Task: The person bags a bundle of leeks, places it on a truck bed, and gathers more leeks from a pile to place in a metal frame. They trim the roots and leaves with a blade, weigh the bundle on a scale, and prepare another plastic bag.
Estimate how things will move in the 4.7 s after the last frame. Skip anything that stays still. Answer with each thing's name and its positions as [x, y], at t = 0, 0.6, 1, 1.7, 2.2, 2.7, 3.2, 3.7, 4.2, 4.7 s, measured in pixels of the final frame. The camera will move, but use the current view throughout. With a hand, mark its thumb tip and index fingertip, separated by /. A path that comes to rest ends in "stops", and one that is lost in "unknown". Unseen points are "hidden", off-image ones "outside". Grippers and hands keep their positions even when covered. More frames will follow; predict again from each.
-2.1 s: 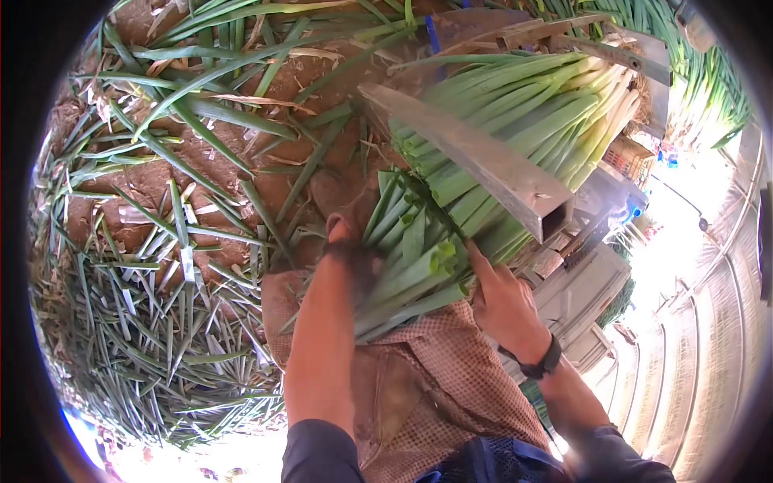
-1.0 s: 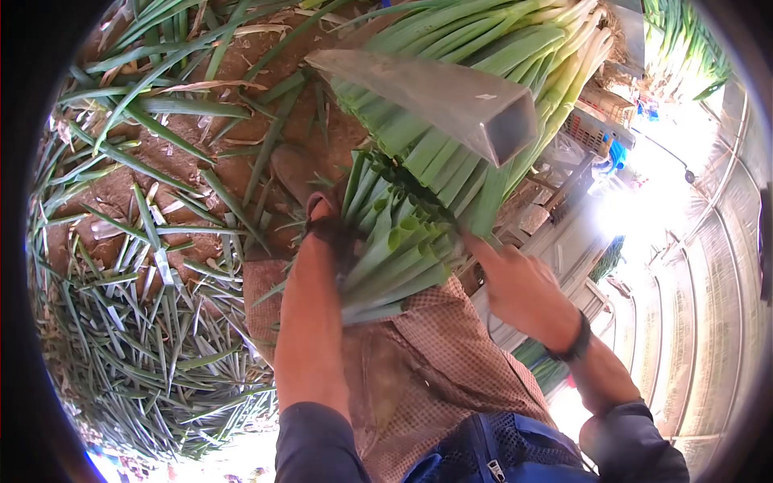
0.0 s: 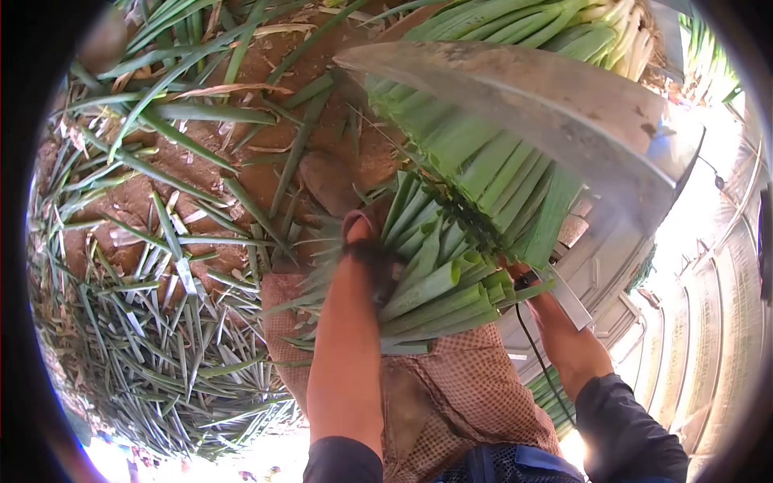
long metal blade: [563, 292] [569, 267] outside [439, 387] [472, 319] [420, 174] [381, 158] [374, 157] [519, 269] [516, 262]
bunch of green leek leaf tips: [432, 266] [432, 259] [225, 424] hidden hidden hidden hidden hidden hidden hidden
left hand: [364, 182]/[357, 169] [359, 220]/[356, 208] [217, 397]/[210, 386] [341, 456]/[346, 444] [466, 267]/[432, 221] [464, 223]/[461, 213] [452, 237]/[447, 227] [446, 236]/[443, 224] [445, 237]/[435, 228] [445, 240]/[434, 233]
right hand: [482, 246]/[485, 227] [491, 289]/[494, 274] [244, 455]/[241, 434] [505, 350]/[512, 341] [492, 303]/[488, 298] [462, 219]/[461, 210] [438, 202]/[441, 190] [438, 205]/[440, 190] [570, 329]/[573, 327] [573, 351]/[576, 334]

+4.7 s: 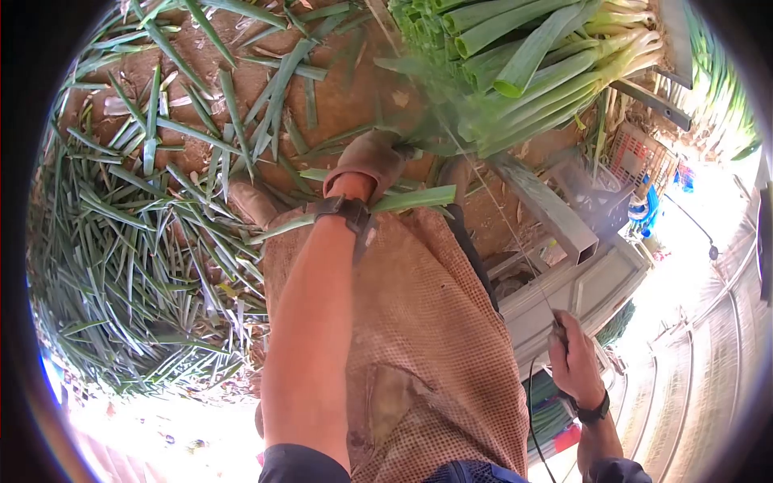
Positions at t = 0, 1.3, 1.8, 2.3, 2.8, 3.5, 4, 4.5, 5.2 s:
long metal blade: [493, 203] [467, 165] [472, 154] [426, 106] [436, 221] hidden hidden hidden hidden
left hand: [410, 150]/[401, 148] [430, 159]/[426, 152] [348, 108]/[336, 69] [362, 144]/[365, 140] [214, 314]/[195, 291] [542, 341]/[530, 322] [701, 276]/[693, 257] [673, 197]/[660, 184] [638, 172]/[629, 160]
right hand: [554, 341]/[560, 317] [512, 304]/[518, 277] [512, 312]/[516, 285] [468, 227]/[473, 206] [448, 278]/[451, 256] [608, 278]/[598, 280] [628, 283]/[619, 285] [672, 217]/[666, 223] [701, 77]/[696, 73]

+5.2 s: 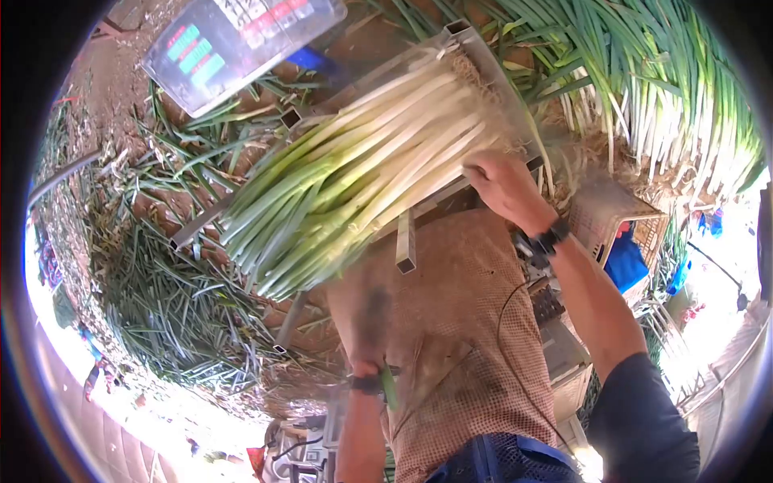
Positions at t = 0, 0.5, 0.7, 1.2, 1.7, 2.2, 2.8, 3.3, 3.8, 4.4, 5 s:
single leek: hidden hidden hidden hidden [380, 195] [388, 198] [560, 23] [473, 40] stops
left hand: [379, 305]/[381, 295] [420, 306]/[417, 296] [409, 294]/[406, 287] [378, 269]/[374, 259] [368, 243]/[357, 232] [358, 234]/[351, 221] [328, 247]/[316, 236] [337, 232]/[322, 217] [341, 249]/[324, 235] [349, 224]/[326, 204] [374, 231]/[331, 191]
right hand: [472, 169]/[467, 167] [403, 156]/[400, 155] [396, 149]/[395, 150] [403, 156]/[398, 158] [398, 147]/[396, 138] [407, 175]/[402, 172] [563, 97]/[566, 76] [464, 171]/[465, 167] [401, 202]/[403, 192] [541, 149]/[545, 148] [520, 139]/[535, 149]

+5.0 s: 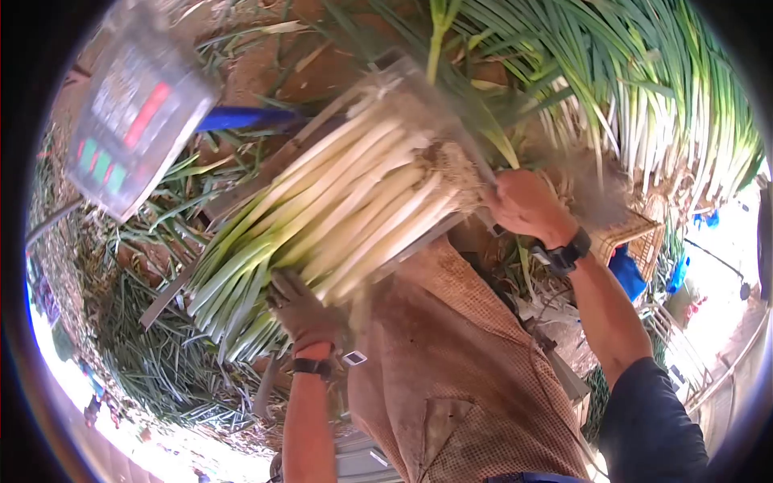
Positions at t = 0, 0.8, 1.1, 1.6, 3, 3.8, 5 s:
metal end plate: [449, 127] [621, 117] [620, 144] hidden hidden hidden hidden
red plastic bag: hidden hidden hidden hidden [611, 239] [542, 244] [535, 254]
left hand: [333, 304]/[281, 268] [331, 303]/[277, 269] [316, 301]/[271, 267] [277, 295]/[256, 266] [526, 303]/[508, 296] [543, 250]/[535, 241] [548, 270]/[541, 267]
right hand: [487, 192]/[507, 202] [653, 143]/[652, 137] [651, 155]/[655, 148] [598, 268]/[603, 268] [614, 277]/[617, 279] [560, 270]/[558, 270] [548, 284]/[548, 282]

